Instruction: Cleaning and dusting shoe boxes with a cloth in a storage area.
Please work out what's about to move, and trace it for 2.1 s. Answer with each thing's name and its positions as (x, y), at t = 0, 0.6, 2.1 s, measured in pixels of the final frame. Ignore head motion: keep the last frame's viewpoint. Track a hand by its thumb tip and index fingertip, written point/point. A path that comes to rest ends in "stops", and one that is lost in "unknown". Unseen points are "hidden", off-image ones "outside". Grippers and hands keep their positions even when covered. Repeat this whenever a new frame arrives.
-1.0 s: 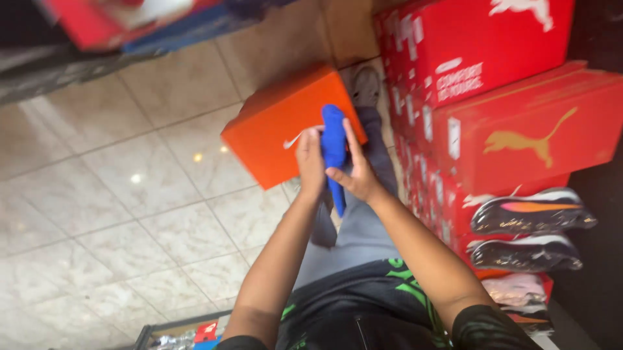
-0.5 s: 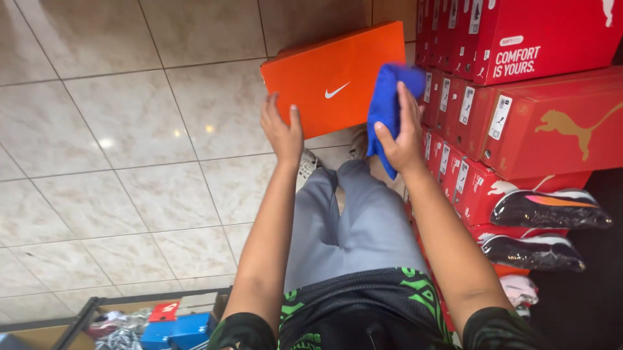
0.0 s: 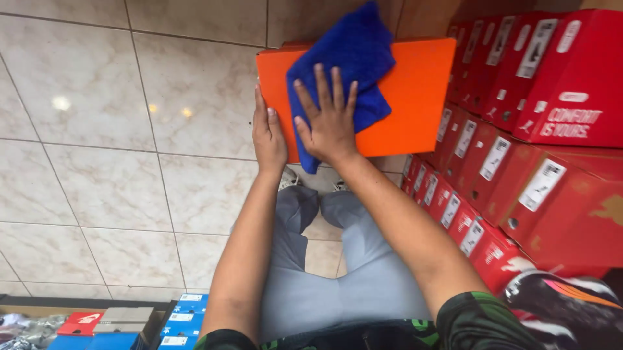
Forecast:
blue cleaning cloth: (341, 78) (306, 96) (282, 118)
left hand: (268, 112)/(253, 89) (267, 126)/(253, 100) (266, 152)/(246, 127)
right hand: (298, 121)/(300, 83) (281, 134)/(273, 82) (233, 105)/(263, 90)

